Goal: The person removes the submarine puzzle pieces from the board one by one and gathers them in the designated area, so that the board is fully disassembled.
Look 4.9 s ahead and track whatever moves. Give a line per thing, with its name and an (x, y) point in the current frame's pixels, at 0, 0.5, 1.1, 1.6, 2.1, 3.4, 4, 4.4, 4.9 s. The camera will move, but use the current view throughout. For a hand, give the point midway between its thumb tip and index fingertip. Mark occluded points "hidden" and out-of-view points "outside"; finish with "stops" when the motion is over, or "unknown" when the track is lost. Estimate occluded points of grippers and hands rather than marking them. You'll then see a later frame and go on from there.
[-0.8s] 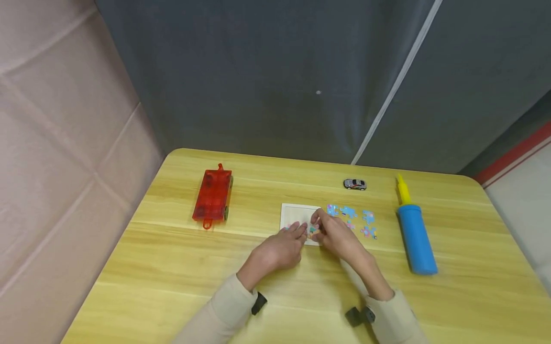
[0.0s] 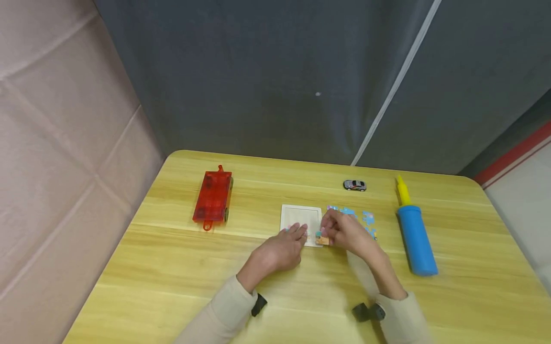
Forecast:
orange and blue puzzle piece: (322, 239) (352, 246) (373, 253) stops
blue puzzle piece with sandy edge: hidden hidden hidden hidden hidden (300, 235) (299, 235) (323, 240) (345, 248)
left hand: (303, 246) (303, 246) (302, 245) (302, 245) (303, 244) (290, 240) stops
right hand: (323, 233) (353, 242) (373, 248) (380, 247) (349, 239) (306, 237) (307, 235) (329, 238) (352, 246)

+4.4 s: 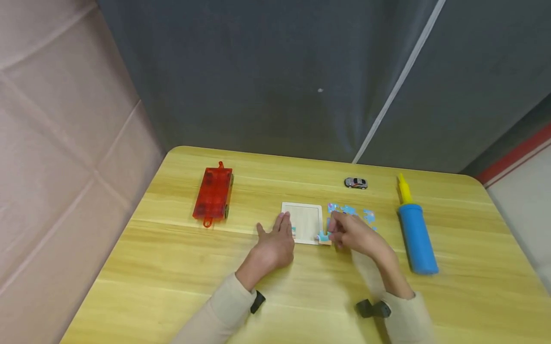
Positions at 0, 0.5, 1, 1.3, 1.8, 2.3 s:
blue puzzle piece with sandy edge: (324, 238) (346, 246) (350, 243) (348, 244) (347, 243) hidden
right hand: (329, 236) (352, 245) (359, 243) (358, 242) (357, 238) unknown

